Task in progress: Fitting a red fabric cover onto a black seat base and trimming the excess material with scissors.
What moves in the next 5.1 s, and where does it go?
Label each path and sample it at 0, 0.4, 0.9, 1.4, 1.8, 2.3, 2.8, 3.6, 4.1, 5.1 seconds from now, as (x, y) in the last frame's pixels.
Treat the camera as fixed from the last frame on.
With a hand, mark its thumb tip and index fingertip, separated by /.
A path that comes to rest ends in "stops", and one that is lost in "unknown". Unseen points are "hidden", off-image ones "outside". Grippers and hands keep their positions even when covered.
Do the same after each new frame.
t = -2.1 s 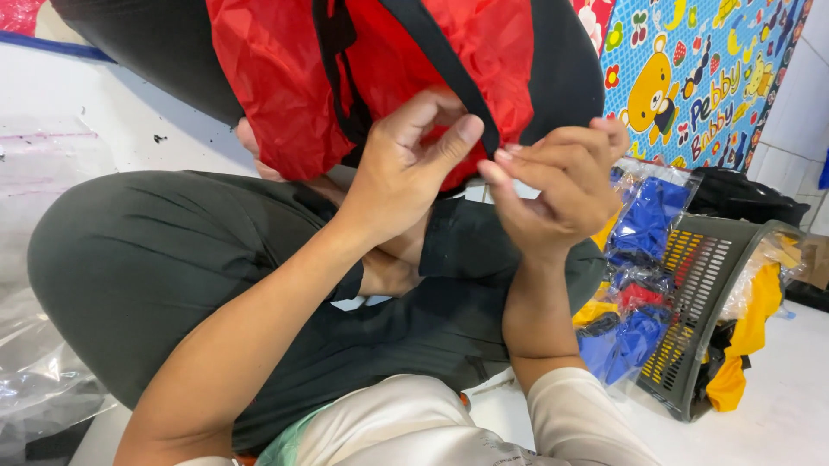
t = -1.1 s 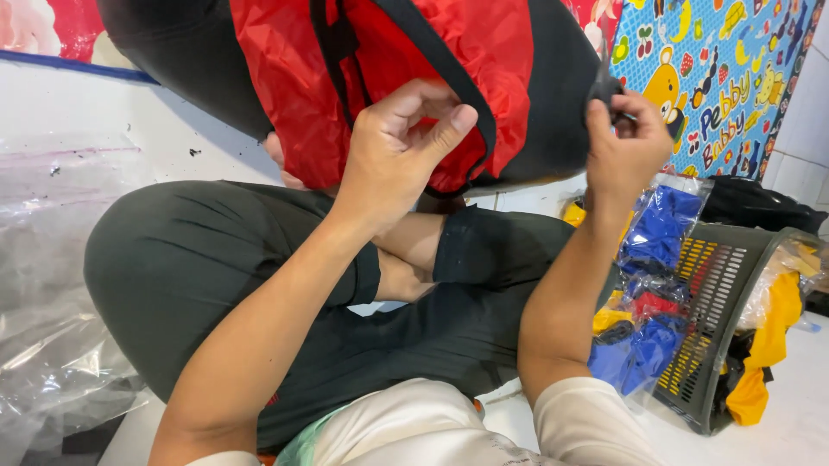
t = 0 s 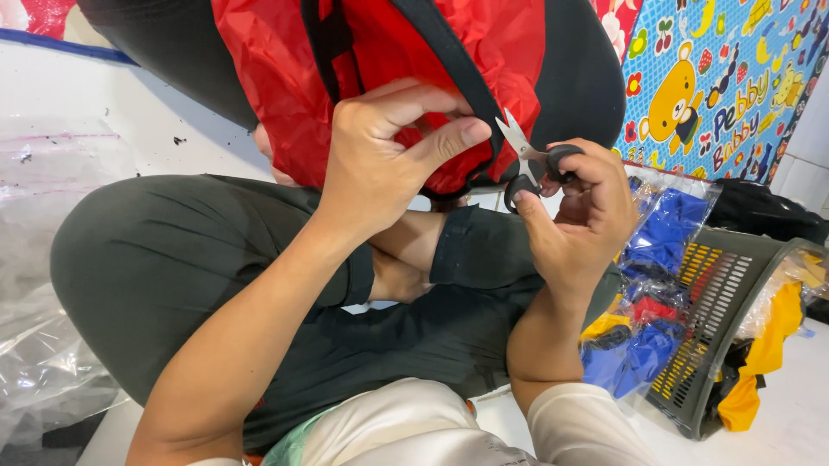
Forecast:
small black-handled scissors: (528, 158) (527, 155) (535, 154) (521, 155) (518, 153) (520, 151) (513, 147) (512, 148) (522, 144) (524, 149)
left hand: (486, 137)/(470, 119) (489, 138)/(468, 122) (486, 134)/(464, 122) (487, 134)/(469, 119) (481, 131)/(465, 118) (480, 127)/(463, 111) (474, 122)/(461, 106) (477, 124)/(464, 109) (474, 124)/(467, 111) (473, 119)/(463, 102)
right hand: (523, 193)/(561, 165) (519, 187)/(552, 165) (521, 183)/(556, 164) (513, 192)/(551, 165) (513, 190)/(546, 166) (513, 181)/(548, 165) (507, 183)/(535, 163) (502, 187)/(539, 159) (510, 181)/(541, 161) (506, 187)/(543, 159)

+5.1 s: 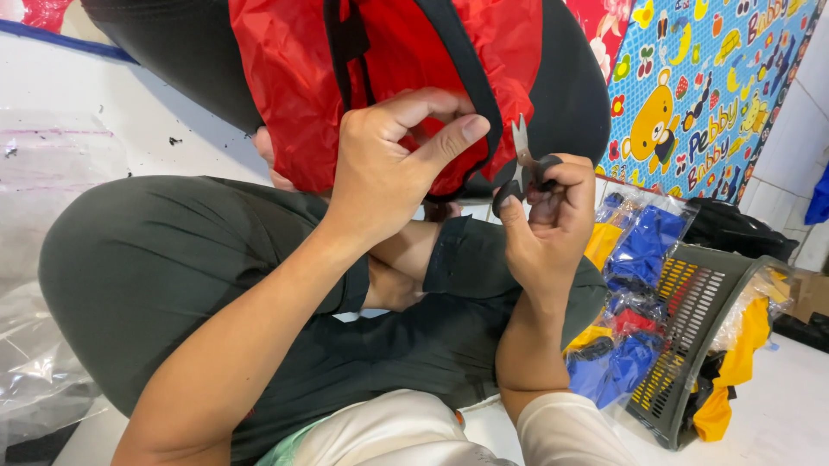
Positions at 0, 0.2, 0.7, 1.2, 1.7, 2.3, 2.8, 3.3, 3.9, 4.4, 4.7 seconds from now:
red fabric cover with black trim: (391, 71) (390, 71) (387, 70) (392, 65) (394, 54) (393, 52) (389, 55) (391, 53) (386, 52) (385, 57) (383, 51)
small black-handled scissors: (525, 162) (513, 159) (517, 160) (510, 155) (512, 153) (509, 152) (507, 152) (509, 152) (511, 150) (508, 151) (576, 138)
left hand: (483, 132)/(472, 115) (482, 132)/(473, 115) (480, 133)/(469, 115) (480, 130)/(468, 114) (481, 125)/(470, 107) (480, 123)/(472, 105) (477, 122)/(466, 102) (477, 124)/(468, 104) (476, 119)/(466, 103) (476, 123)/(467, 102) (473, 115)/(467, 96)
right hand: (506, 198)/(544, 173) (504, 200)/(538, 173) (499, 195)/(528, 175) (503, 193)/(530, 175) (499, 191)/(534, 169) (500, 193)/(532, 169) (497, 191)/(522, 174) (501, 192)/(528, 173) (501, 190)/(530, 168) (500, 191)/(527, 169) (542, 159)/(567, 146)

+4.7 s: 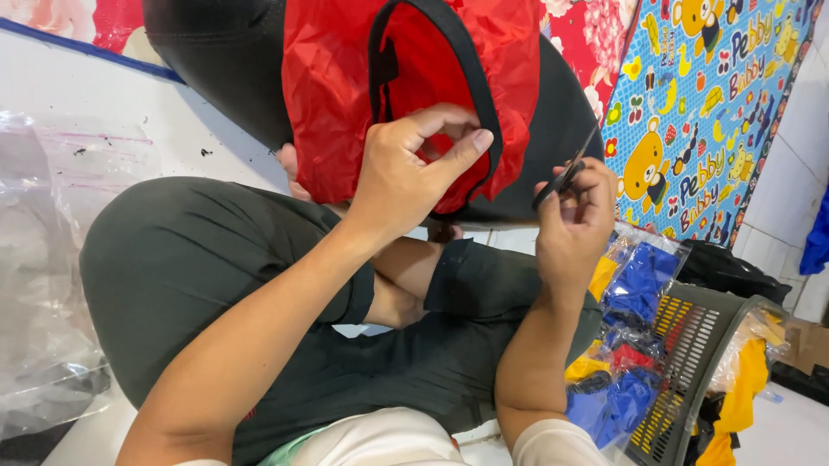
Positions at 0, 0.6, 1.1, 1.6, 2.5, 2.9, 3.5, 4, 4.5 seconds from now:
red fabric cover with black trim: (412, 88) (416, 92) (419, 105) (428, 101) (436, 84) (438, 67) (482, 72) (488, 73) (439, 61)
small black-handled scissors: (571, 171) (534, 144) hidden hidden hidden hidden hidden hidden hidden
left hand: (485, 144)/(480, 128) (488, 151)/(481, 140) (501, 193)/(506, 167) (469, 125)/(466, 116) (396, 74)/(392, 62) (409, 73)/(414, 66) (403, 68)/(420, 80) (389, 63)/(406, 72) (407, 85)/(425, 83)
right hand: (541, 188)/(563, 177) (543, 142)/(551, 132) (491, 186)/(539, 186) (528, 195)/(519, 214) (598, 204)/(604, 213) (637, 189)/(638, 196) (638, 173)/(640, 170) (574, 165)/(595, 142) (466, 147)/(489, 134)

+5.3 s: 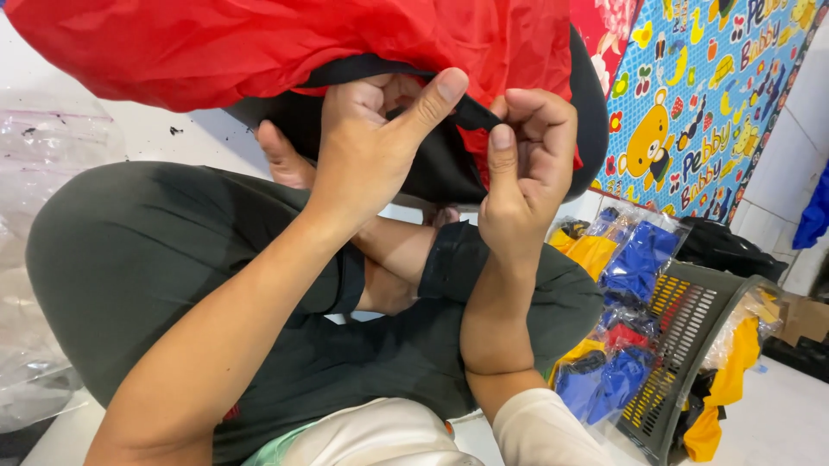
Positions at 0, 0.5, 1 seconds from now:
red fabric cover with black trim: (376, 32) (392, 36) (462, 76)
left hand: (456, 86)/(449, 96) (428, 59)/(417, 97) (432, 62)/(425, 74)
right hand: (492, 127)/(512, 99) (622, 308)/(577, 285) (717, 381)/(664, 411)

